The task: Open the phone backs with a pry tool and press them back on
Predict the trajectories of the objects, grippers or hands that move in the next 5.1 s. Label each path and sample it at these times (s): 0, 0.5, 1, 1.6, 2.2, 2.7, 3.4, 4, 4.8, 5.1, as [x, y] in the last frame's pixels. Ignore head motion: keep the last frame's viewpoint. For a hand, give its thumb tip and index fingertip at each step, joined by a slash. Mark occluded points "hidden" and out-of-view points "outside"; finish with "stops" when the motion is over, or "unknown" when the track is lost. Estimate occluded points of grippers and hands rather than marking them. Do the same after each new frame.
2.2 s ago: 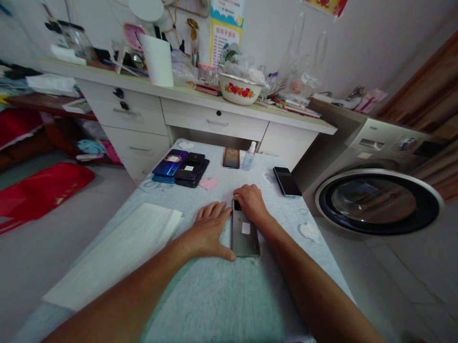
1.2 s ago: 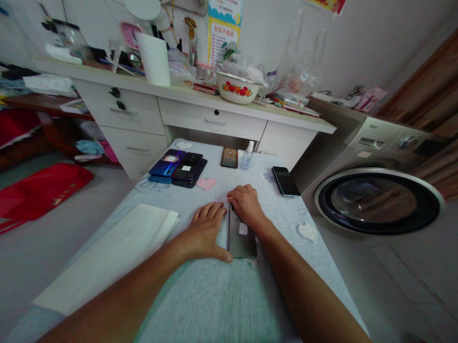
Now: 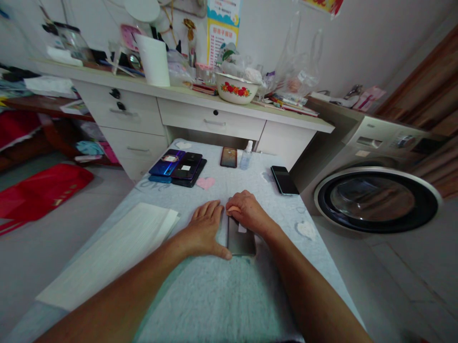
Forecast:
small orange cloth: [233, 209] [236, 198] [238, 202] [235, 205] [233, 197] [230, 204] [232, 221] [232, 212] [231, 199] [234, 195]
right hand: [228, 211]/[226, 212] [233, 198]/[232, 199] [235, 202]/[233, 205] [231, 205]/[229, 206] [230, 197]/[228, 198] [228, 205]/[225, 207] [230, 222]/[229, 229] [229, 213]/[228, 216] [229, 198]/[227, 198] [231, 196]/[230, 195]

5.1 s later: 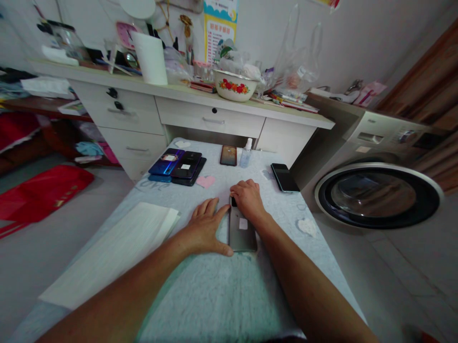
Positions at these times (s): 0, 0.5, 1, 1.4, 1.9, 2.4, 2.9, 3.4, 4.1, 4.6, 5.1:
small orange cloth: [234, 193] [233, 194] [235, 194] [243, 194] [249, 194] [242, 195] [240, 199] [238, 199] [238, 205] [236, 211] [242, 208]
right hand: [231, 194]/[231, 194] [231, 194]/[230, 194] [232, 194]/[231, 195] [241, 193]/[239, 195] [249, 193]/[246, 195] [240, 195]/[238, 196] [239, 199]/[236, 201] [237, 197]/[235, 199] [236, 204]/[234, 206] [233, 211]/[230, 213] [239, 207]/[236, 208]

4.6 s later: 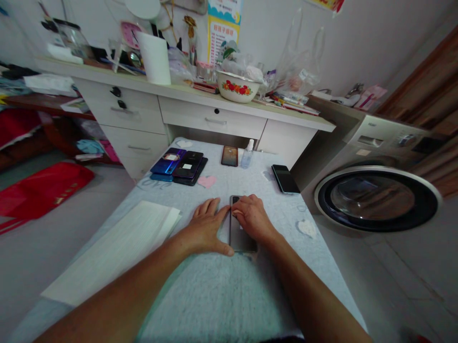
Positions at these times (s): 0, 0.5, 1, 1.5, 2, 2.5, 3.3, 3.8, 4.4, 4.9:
small orange cloth: [237, 212] [243, 209] [239, 210] [240, 217] [248, 208] [252, 202] [246, 211] [241, 221] [250, 210] [253, 202]
right hand: [234, 211]/[231, 213] [240, 208]/[237, 209] [236, 209]/[234, 210] [238, 217]/[234, 220] [245, 206]/[243, 208] [250, 201]/[248, 202] [244, 210]/[241, 212] [238, 222]/[234, 224] [247, 211]/[244, 213] [250, 202]/[247, 203]

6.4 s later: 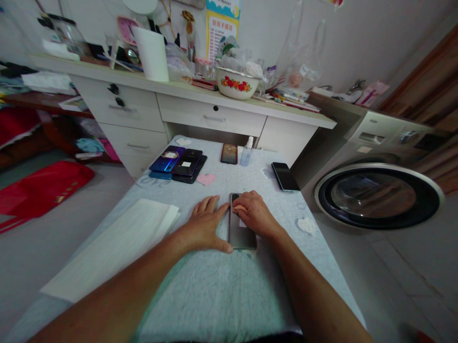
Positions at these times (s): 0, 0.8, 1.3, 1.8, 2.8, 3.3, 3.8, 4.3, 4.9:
small orange cloth: [239, 208] [246, 199] [245, 193] [244, 195] [245, 197] [249, 193] [253, 197] [254, 204] [253, 201]
right hand: [236, 207]/[233, 210] [245, 199]/[242, 200] [244, 193]/[242, 194] [242, 194]/[240, 195] [242, 197]/[240, 198] [247, 193]/[245, 192] [251, 196]/[249, 197] [253, 206]/[250, 208] [252, 203]/[250, 205]

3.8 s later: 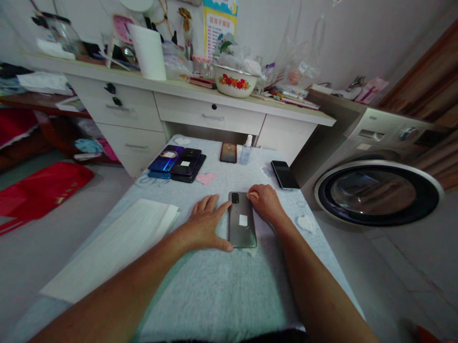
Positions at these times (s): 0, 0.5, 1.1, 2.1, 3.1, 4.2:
small orange cloth: [253, 195] [253, 202] [252, 200] [254, 209] [251, 204] [241, 203]
right hand: [251, 194]/[249, 195] [252, 205]/[250, 206] [252, 201]/[250, 204] [255, 212]/[252, 215] [250, 204]/[248, 207] [237, 203]/[236, 203]

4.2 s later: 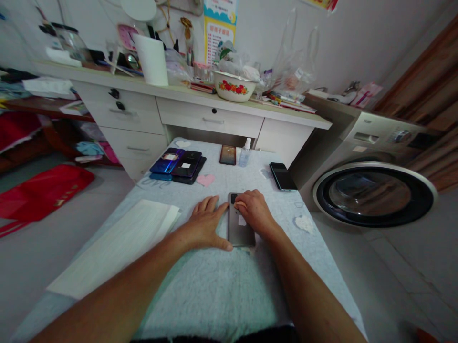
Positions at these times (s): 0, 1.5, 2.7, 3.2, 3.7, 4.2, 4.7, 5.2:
small orange cloth: [240, 204] [236, 213] [249, 206] [244, 206] [241, 211] [242, 204] [236, 206] [232, 207]
right hand: [237, 204]/[235, 204] [232, 215]/[231, 216] [247, 208]/[246, 210] [242, 206]/[241, 208] [237, 213]/[235, 214] [238, 206]/[238, 205] [231, 207]/[232, 208] [228, 207]/[228, 209]

